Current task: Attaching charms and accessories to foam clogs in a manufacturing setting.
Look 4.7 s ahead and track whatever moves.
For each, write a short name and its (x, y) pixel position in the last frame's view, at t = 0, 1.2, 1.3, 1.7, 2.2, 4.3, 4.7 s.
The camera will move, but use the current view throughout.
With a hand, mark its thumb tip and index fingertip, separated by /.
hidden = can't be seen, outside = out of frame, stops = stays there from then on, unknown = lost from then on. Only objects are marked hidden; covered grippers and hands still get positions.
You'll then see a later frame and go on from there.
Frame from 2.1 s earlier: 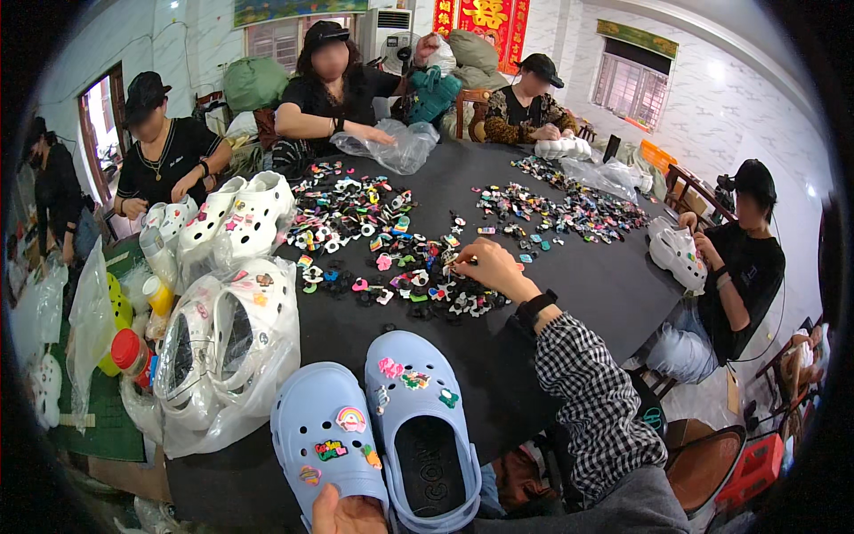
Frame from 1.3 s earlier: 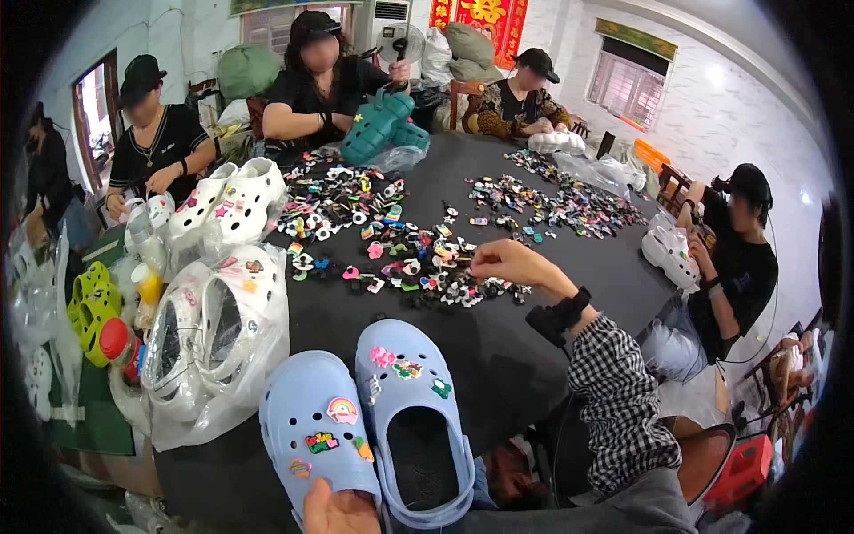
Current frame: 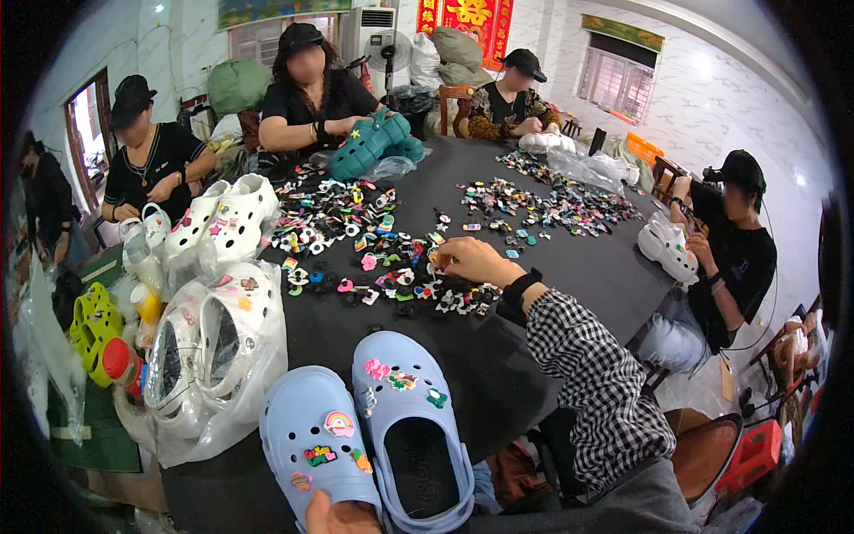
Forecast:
black and white figure charm: hidden hidden hidden hidden hidden (502, 257) (393, 338)
left hand: (315, 495)/(326, 495) (318, 500)/(331, 496) (317, 500)/(330, 497) (320, 499)/(329, 491) (317, 504)/(328, 495) (346, 500)/(334, 477) (344, 499)/(331, 469)
right hand: (446, 270)/(440, 264) (462, 258)/(454, 258) (464, 254)/(455, 257) (476, 246)/(463, 247) (489, 247)/(473, 247) (493, 267)/(486, 253) (404, 343)/(386, 346)

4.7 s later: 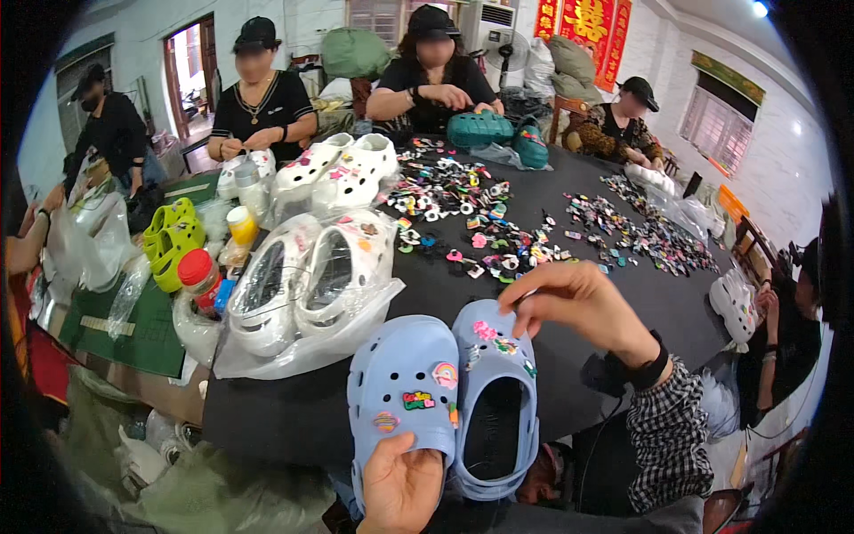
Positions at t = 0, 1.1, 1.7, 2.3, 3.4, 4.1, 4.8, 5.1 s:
light blue clog with rainbow charm: (403, 407) (407, 414) (418, 414) (417, 419) (391, 401) (389, 371) stops
black and white figure charm: (516, 302) (408, 387) (419, 389) (422, 389) (372, 378) (374, 322) (388, 319) (388, 319)
left hand: (410, 447)/(407, 415) (422, 439)/(427, 398) (427, 442)/(431, 410) (429, 455)/(429, 454) (377, 432)/(389, 422) (375, 392)/(409, 371) (488, 419)/(495, 384) (488, 423)/(493, 387)
right hand: (525, 308)/(508, 308) (404, 385)/(399, 373) (410, 391)/(366, 336) (405, 356)/(377, 302) (594, 275)/(593, 265) (590, 285)/(593, 275) stops

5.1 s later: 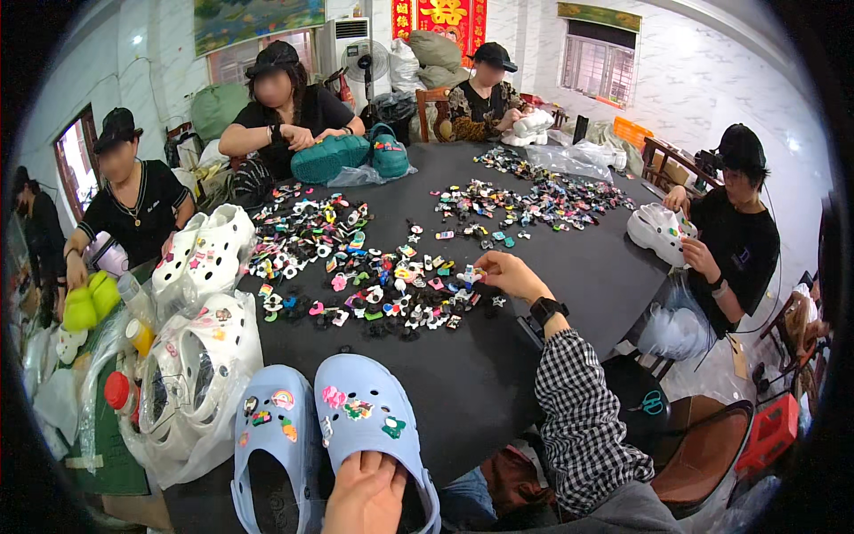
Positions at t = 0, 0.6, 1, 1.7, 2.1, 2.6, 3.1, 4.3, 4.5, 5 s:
light blue clog with pink flower charm: (370, 435) (368, 459) (369, 455) (372, 459) stops
left hand: (370, 482)/(370, 443) (370, 521)/(369, 469) (368, 500)/(365, 483) (382, 487)/(381, 493) (383, 488)/(383, 493) (376, 486)/(370, 505) (380, 492)/(375, 500) (380, 484)/(378, 499) (376, 489)/(375, 505) (383, 488)/(373, 510)
right hand: (485, 281)/(479, 269) (488, 268)/(485, 260) (488, 263)/(482, 252) (499, 289)/(495, 284) (502, 279)/(499, 281) (488, 296)/(491, 289) (490, 294)/(492, 286) (510, 267)/(506, 262) (511, 266)/(511, 257) (507, 286)/(502, 288)

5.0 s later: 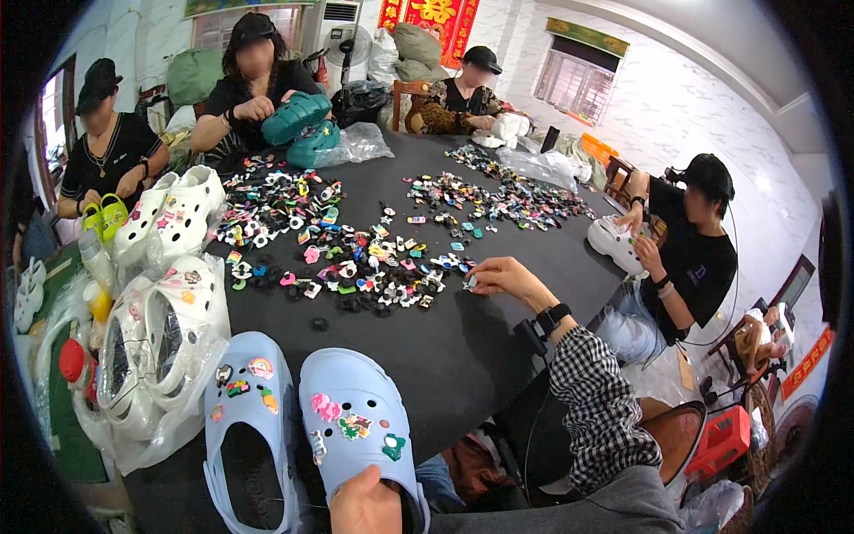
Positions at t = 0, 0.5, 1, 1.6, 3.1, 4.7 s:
light blue clog with pink flower charm: (358, 437) (350, 433) (345, 421) (344, 425) (339, 422) (342, 429)
left hand: (374, 463)/(368, 486) (336, 464)/(340, 487) (344, 444)/(339, 457) (352, 450)/(343, 472) stops
right hand: (476, 273)/(470, 275) (472, 258)/(472, 257) (449, 275)/(432, 270) (436, 274)/(430, 269) (458, 281)/(448, 282) (430, 307)/(431, 295)

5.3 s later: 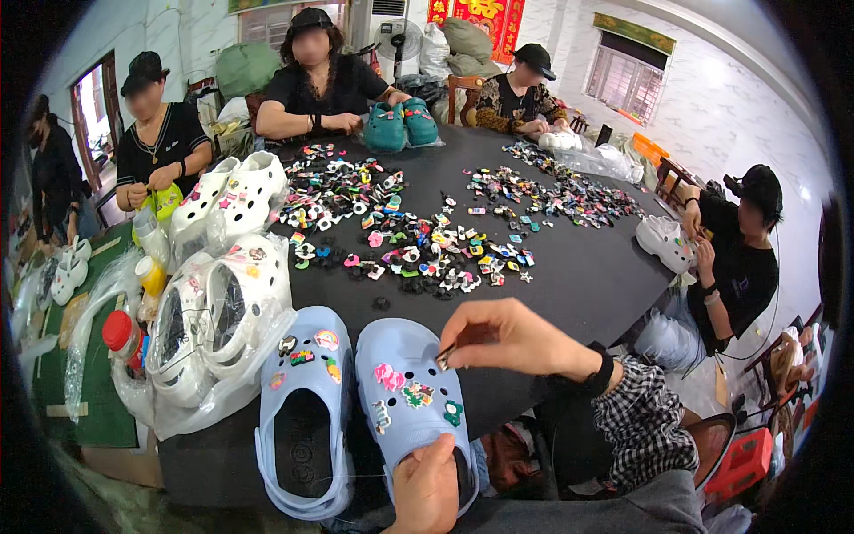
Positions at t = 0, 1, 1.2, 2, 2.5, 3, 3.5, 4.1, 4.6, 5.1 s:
black rectangular charm: (444, 356) (435, 385) (443, 389) (437, 383) (428, 375) (431, 378) (426, 380) (428, 382) (425, 378) (432, 379)
small dark charm: hidden hidden hidden hidden hidden hidden (447, 247) (459, 246) (473, 299) (444, 397)
left hand: (441, 439)/(441, 464) (457, 448)/(459, 458) (463, 455)/(467, 459) (459, 452)/(468, 471) (445, 445)/(455, 463) (438, 447)/(449, 463) (440, 443)/(447, 468) stops
right hand: (453, 358)/(446, 346) (450, 389)/(433, 367) (444, 378)/(393, 310) (445, 393)/(408, 318) (472, 359)/(455, 307) (473, 250)/(464, 248) (465, 254)/(454, 247) (465, 245)/(457, 240) (480, 298)/(476, 291) (453, 397)/(454, 387)

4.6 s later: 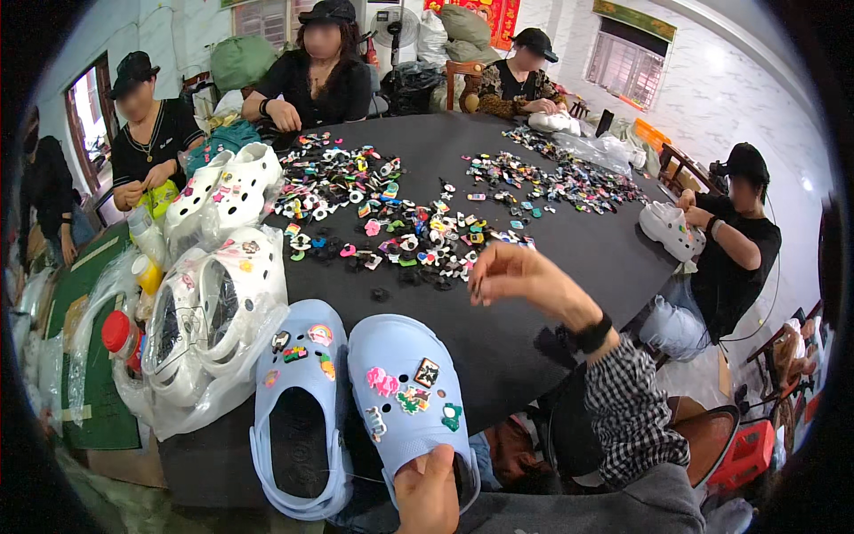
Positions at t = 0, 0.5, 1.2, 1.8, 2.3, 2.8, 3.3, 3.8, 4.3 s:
small dark charm: (476, 288) (446, 393) (498, 256) hidden hidden hidden hidden hidden hidden
white ring-shaped charm: hidden hidden hidden (460, 251) (475, 264) (461, 388) (447, 393) (445, 393) (446, 400)
left hand: (442, 441)/(443, 477) (445, 440)/(446, 471) (452, 447)/(454, 478) (451, 446)/(450, 471) (451, 444)/(446, 485) (450, 441)/(445, 479) (452, 443)/(445, 480) (453, 444)/(437, 445) (451, 442)/(448, 475)
right hand: (483, 288)/(479, 280) (455, 393)/(456, 381) (494, 261)/(500, 255) (461, 252)/(463, 250) (481, 256)/(478, 262) (466, 395)/(454, 381) (458, 392)/(454, 381) (453, 400)/(411, 312) (443, 402)/(411, 316)

